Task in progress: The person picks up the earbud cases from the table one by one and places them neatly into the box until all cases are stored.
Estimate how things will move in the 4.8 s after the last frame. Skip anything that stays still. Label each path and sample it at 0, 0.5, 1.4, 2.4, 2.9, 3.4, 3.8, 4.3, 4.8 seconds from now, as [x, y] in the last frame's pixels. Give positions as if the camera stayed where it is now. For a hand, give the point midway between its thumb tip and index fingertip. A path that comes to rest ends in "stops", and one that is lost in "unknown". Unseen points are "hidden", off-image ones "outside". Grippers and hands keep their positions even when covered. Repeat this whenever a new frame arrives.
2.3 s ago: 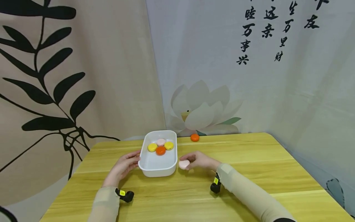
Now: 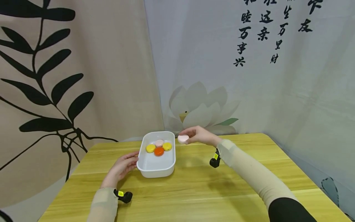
pink round earbud case: [183, 139] [180, 140] [174, 136] [168, 134] [164, 133] [162, 133] [161, 132] [158, 131] [155, 132]
right hand: [179, 139] [176, 140] [170, 137] [163, 134] [160, 134] [157, 133] [156, 132] [153, 132] [150, 132]

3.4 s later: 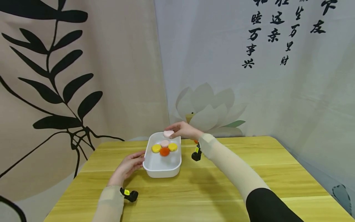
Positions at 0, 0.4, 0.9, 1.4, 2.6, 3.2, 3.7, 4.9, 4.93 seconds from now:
pink round earbud case: [169, 134] [168, 132] [165, 132] [162, 132] [159, 138] [158, 140] [156, 142] [155, 148] [155, 148]
right hand: [164, 134] [163, 132] [160, 132] [157, 132] [154, 138] [153, 140] [151, 142] [151, 148] [151, 148]

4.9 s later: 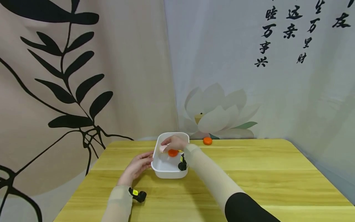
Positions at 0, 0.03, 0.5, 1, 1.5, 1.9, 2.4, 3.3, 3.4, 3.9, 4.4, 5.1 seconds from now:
pink round earbud case: [163, 149] [163, 149] [162, 148] [162, 150] [163, 156] stops
right hand: [159, 149] [159, 148] [158, 147] [159, 150] [159, 151] [160, 142] [178, 126] [208, 125] [209, 127] [211, 132] [209, 135] [205, 137]

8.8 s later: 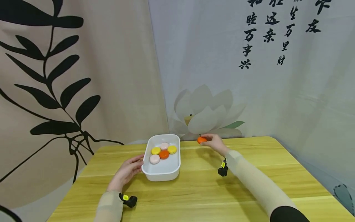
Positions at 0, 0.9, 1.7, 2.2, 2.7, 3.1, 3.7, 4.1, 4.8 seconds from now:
orange round earbud case: [202, 140] [200, 138] [190, 136] [183, 137] [178, 140] [173, 143] [168, 145] [167, 146] [165, 151]
right hand: [197, 140] [195, 137] [185, 136] [179, 138] [173, 140] [169, 143] [164, 146] [163, 147] [162, 151]

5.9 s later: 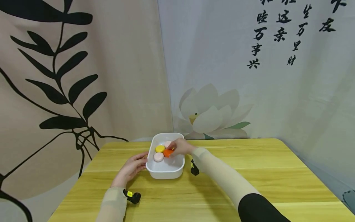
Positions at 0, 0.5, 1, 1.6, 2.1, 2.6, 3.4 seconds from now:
orange round earbud case: [169, 152] [170, 142] [169, 142] [169, 143] [170, 147] [172, 163] [172, 163]
right hand: [165, 153] [167, 143] [166, 142] [165, 143] [166, 147] [166, 148] [173, 143]

